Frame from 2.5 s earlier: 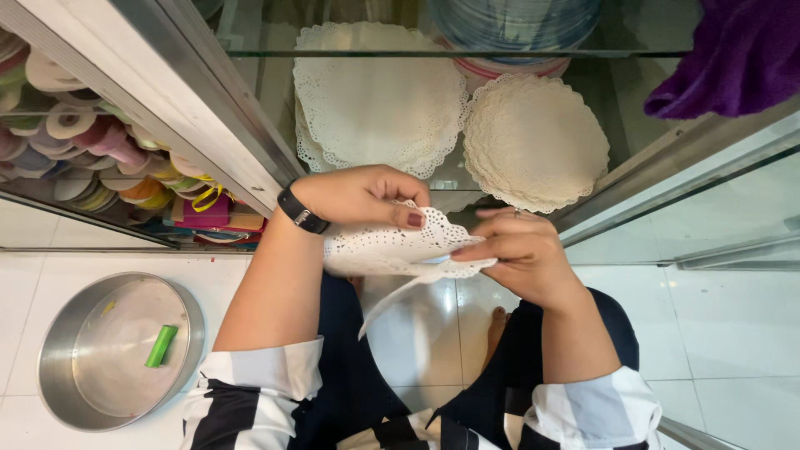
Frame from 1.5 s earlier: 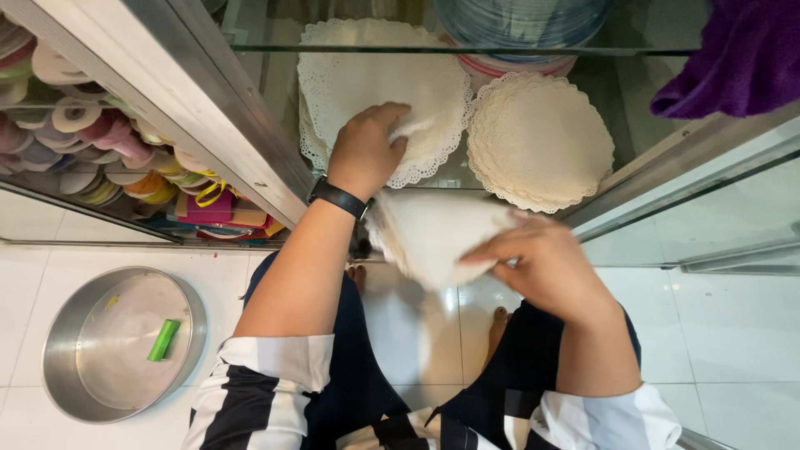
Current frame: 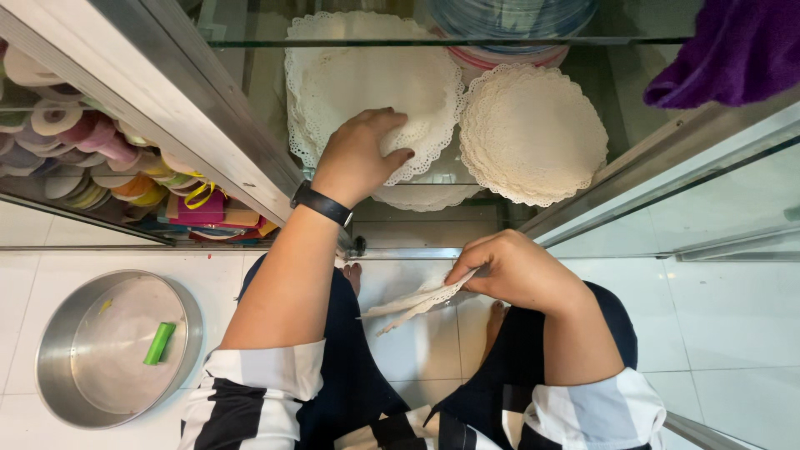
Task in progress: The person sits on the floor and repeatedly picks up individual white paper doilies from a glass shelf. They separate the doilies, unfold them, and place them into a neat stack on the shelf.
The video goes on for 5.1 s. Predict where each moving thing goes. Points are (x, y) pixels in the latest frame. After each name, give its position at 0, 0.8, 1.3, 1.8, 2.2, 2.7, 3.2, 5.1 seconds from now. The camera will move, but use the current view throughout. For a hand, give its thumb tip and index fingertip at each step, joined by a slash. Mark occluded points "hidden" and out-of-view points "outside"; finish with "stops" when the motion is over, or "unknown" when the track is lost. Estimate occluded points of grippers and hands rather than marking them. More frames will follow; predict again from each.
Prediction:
bunch of white paper doilies: (422, 301) (419, 285) (426, 288) (429, 240) (463, 184) (468, 105) (465, 173) hidden
white paper doily: (379, 98) (482, 89) outside outside hidden hidden hidden hidden
left hand: (404, 156)/(405, 122) (415, 73)/(436, 48) outside unknown
right hand: (456, 292)/(451, 292) (456, 277)/(447, 275) (448, 277)/(447, 268) (479, 236)/(477, 231) (527, 184)/(540, 168) (557, 212)/(593, 157) (556, 184)/(563, 170) (510, 198)/(521, 175)

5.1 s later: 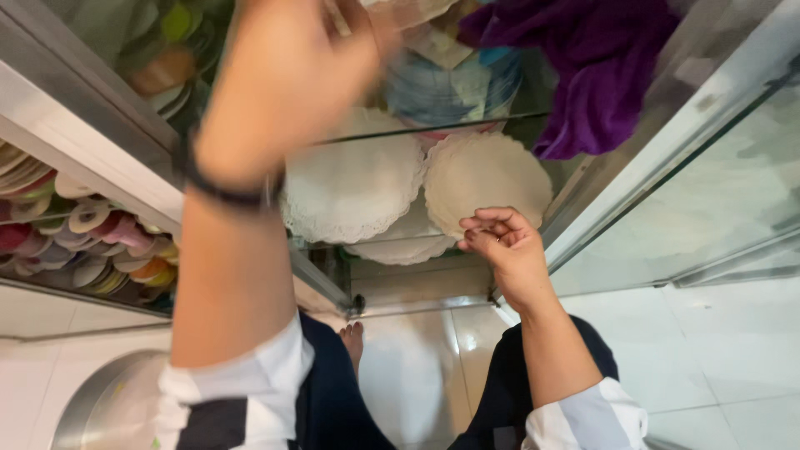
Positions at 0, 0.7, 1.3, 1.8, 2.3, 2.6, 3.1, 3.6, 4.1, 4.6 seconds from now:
bunch of white paper doilies: hidden (363, 161) (420, 307) (418, 291) (418, 293) (418, 288) (418, 301) (417, 330) (426, 301) (419, 315)
left hand: (385, 19)/outside (383, 209)/(381, 180) (411, 228)/(418, 218) (382, 198)/(366, 158) (399, 234)/(379, 167) (390, 199)/(394, 195) (393, 233)/(395, 190) (383, 223)/(389, 186) (339, 169)/(352, 154) (403, 222)/(407, 198)
right hand: (472, 240)/(479, 219) (461, 245)/(465, 228) (432, 329)/(426, 318) (432, 297)/(416, 293) (433, 297)/(417, 294) (428, 284)/(418, 274) (435, 338)/(408, 283) (440, 323)/(428, 316) (429, 298)/(423, 288) (444, 322)/(428, 320)

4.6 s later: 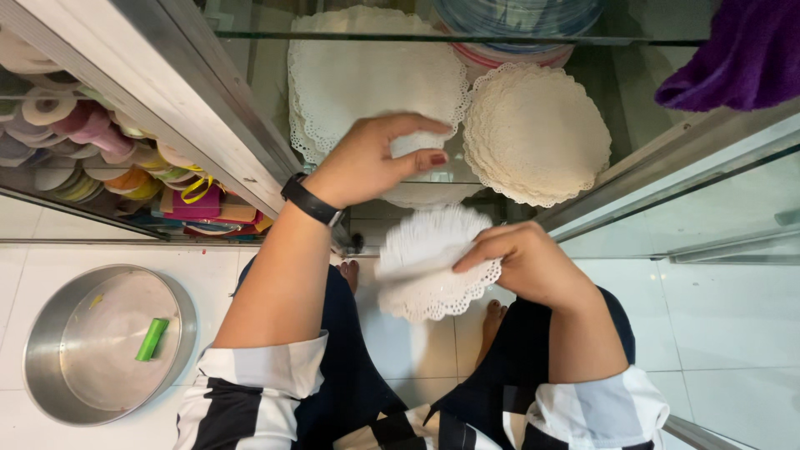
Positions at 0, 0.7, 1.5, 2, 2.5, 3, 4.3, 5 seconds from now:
bunch of white paper doilies: (434, 265) (436, 251) (489, 163) (489, 142) outside outside hidden hidden
bunch of white paper doilies: hidden hidden hidden hidden hidden hidden (485, 210) (417, 279)
left hand: (448, 162)/(453, 135) (411, 119)/(425, 119) (452, 172)/(450, 143) (448, 157)/(434, 124) outside unknown
right hand: (470, 278)/(456, 275) (462, 243)/(463, 237) (545, 173)/(586, 149) (517, 192)/(545, 153) (505, 195)/(517, 161) (505, 192)/(519, 168) (460, 234)/(490, 190) (448, 275)/(449, 267)

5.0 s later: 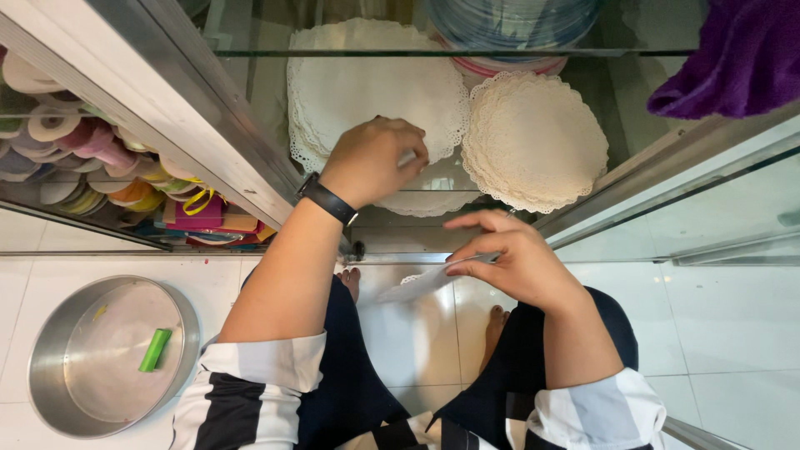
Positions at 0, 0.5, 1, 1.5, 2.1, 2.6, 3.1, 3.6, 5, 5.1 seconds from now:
bunch of white paper doilies: (419, 284) (439, 244) (433, 287) (424, 281) (438, 238) (419, 267) (415, 281) (430, 261) (419, 276) (419, 276)
left hand: (416, 167)/(423, 163) (429, 175)/(440, 178) (421, 168)/(410, 111) (406, 162)/(401, 102) (416, 134)/(411, 145) (421, 145)/(410, 112) (412, 155)/(411, 118) (390, 101)/(405, 90) (417, 178)/(417, 124) (417, 185)/(419, 125)
right hand: (449, 280)/(450, 271) (473, 241)/(474, 244) (447, 292)/(434, 221) (448, 291)/(451, 289) (494, 221)/(486, 221) (464, 282)/(438, 244) (449, 278)/(443, 274) (463, 255)/(453, 252) (456, 269)/(450, 268) (457, 268)/(452, 268)

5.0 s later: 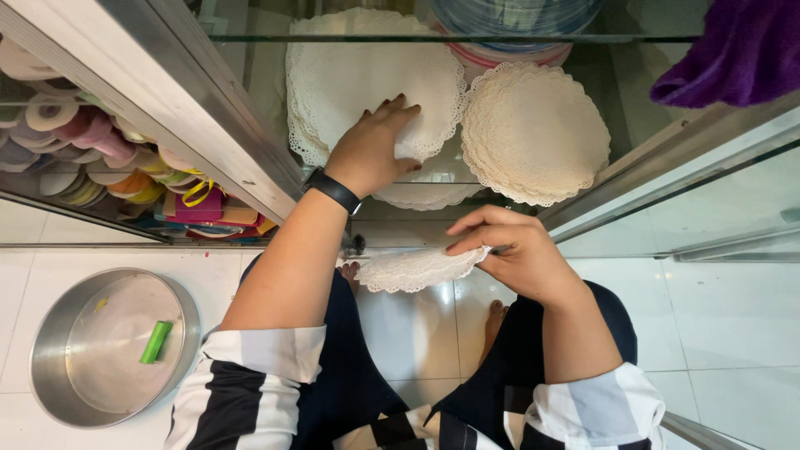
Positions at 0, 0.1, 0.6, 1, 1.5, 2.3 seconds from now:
bunch of white paper doilies: (419, 267) (419, 267) (437, 245) (471, 194) (512, 148) (498, 155)
left hand: (418, 169)/(419, 115) (418, 176)/(420, 115) (402, 100)/(407, 90) (418, 128)/(437, 137) (388, 94)/(449, 93) (435, 162)/(438, 145)
right hand: (456, 260)/(451, 260) (457, 260)/(452, 259) (503, 241)/(475, 237) (530, 193)/(548, 185) (577, 162)/(588, 148) (523, 189)/(549, 160)

